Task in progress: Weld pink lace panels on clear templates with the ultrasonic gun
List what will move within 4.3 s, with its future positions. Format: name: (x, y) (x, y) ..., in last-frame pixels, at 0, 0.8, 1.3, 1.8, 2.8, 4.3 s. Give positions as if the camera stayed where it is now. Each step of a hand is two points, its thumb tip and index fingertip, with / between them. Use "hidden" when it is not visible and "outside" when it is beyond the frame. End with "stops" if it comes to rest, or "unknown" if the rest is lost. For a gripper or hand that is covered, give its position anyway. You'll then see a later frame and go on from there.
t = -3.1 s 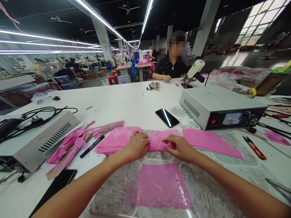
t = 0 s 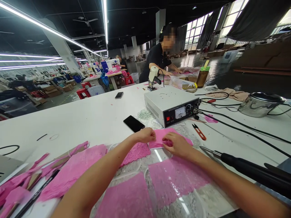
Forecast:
plain pink fabric panel: (163, 136) (175, 165) (180, 174) (168, 168) (183, 175) (184, 175)
right hand: (164, 143)/(163, 143) (196, 163)/(191, 167) (209, 175)/(203, 175) (213, 175)/(206, 174) (199, 184)/(197, 176) (168, 192)/(163, 196)

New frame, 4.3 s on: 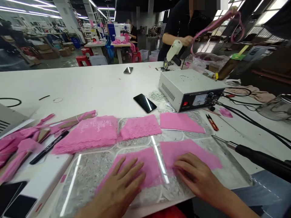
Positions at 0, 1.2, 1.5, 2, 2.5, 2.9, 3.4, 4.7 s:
black ultrasonic welding gun: (266, 162) (266, 162) (266, 162) (266, 162) (266, 162) outside outside (266, 184)
left hand: (133, 184)/(148, 176) (193, 165)/(203, 157) (195, 163)/(207, 153) (195, 160)/(206, 149) (195, 162)/(203, 150) (195, 161)/(202, 150) (195, 161)/(203, 150) (177, 166)/(179, 151)
right hand: (180, 165)/(175, 168) (233, 162)/(225, 157) (232, 164)/(224, 155) (229, 165)/(222, 155) (259, 158)/(274, 146) outside outside (289, 184)/(273, 174)

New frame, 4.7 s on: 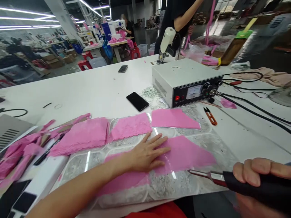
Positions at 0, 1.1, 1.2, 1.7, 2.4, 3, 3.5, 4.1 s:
black ultrasonic welding gun: (259, 187) (209, 179) (210, 180) (202, 177) (205, 183) (208, 182) (205, 183) (203, 185)
left hand: (165, 165)/(170, 149) (166, 168)/(170, 151) (166, 167)/(170, 151) (136, 171)/(142, 173) (139, 181)/(148, 170) (143, 173)/(153, 160) (146, 174)/(154, 160) (147, 174)/(154, 161)
right hand: (284, 189)/(268, 176) (199, 176)/(198, 173) (201, 178)/(199, 173) (186, 171)/(181, 163) (189, 179)/(182, 170) (189, 178)/(182, 168) (189, 179)/(182, 169) (192, 183)/(186, 173)

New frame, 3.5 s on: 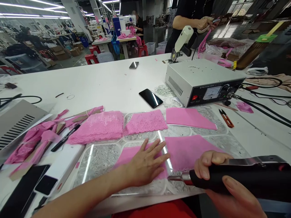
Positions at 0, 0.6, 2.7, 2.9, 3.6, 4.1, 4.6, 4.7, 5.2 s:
black ultrasonic welding gun: (241, 178) (237, 181) hidden hidden (105, 192) (112, 186) (179, 149) (182, 148) (203, 143)
left hand: (164, 168)/(170, 156) (165, 169)/(171, 156) (124, 165)/(125, 165) (125, 165)/(125, 164) (125, 165)/(126, 164) (123, 164)/(123, 163) (123, 167)/(129, 164) (126, 166)/(131, 162) (132, 174)/(138, 165)
right hand: (226, 173)/(215, 163) (229, 177)/(220, 167) unknown

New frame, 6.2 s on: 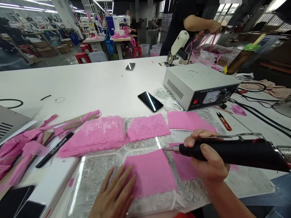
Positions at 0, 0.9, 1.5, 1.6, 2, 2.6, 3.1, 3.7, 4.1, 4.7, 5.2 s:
black ultrasonic welding gun: (227, 152) (200, 152) (158, 157) (157, 157) (154, 158) (146, 167) (128, 189) (119, 201) (118, 202) (207, 155) (191, 154)
left hand: (129, 190)/(137, 177) (122, 199)/(130, 185) (116, 211)/(122, 197) (116, 210)/(123, 197) (115, 213)/(122, 199) outside/(116, 207) outside/(111, 216) outside/(111, 217) outside/(110, 217) (109, 208)/(120, 199) (124, 192)/(131, 179)
right hand: (202, 144)/(201, 138) (193, 145)/(194, 140) (141, 152)/(142, 147) (141, 152)/(142, 148) (140, 153)/(141, 149) (134, 161)/(136, 157) (118, 182)/(124, 174) (109, 193)/(115, 185) (105, 199)/(112, 193) (185, 148)/(186, 143) (168, 147)/(170, 144)

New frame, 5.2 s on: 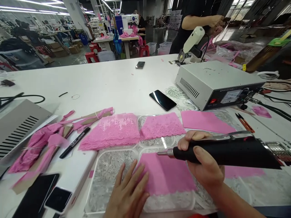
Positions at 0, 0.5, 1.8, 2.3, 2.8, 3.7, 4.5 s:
black ultrasonic welding gun: (225, 153) (215, 151) (275, 152) (283, 159) (290, 162) outside (280, 133)
right hand: (195, 145)/(196, 141) (187, 145)/(189, 143) (236, 145)/(233, 139) (246, 151)/(243, 146) (255, 155)/(251, 150) (275, 157)/(266, 151) (241, 128)/(238, 125)

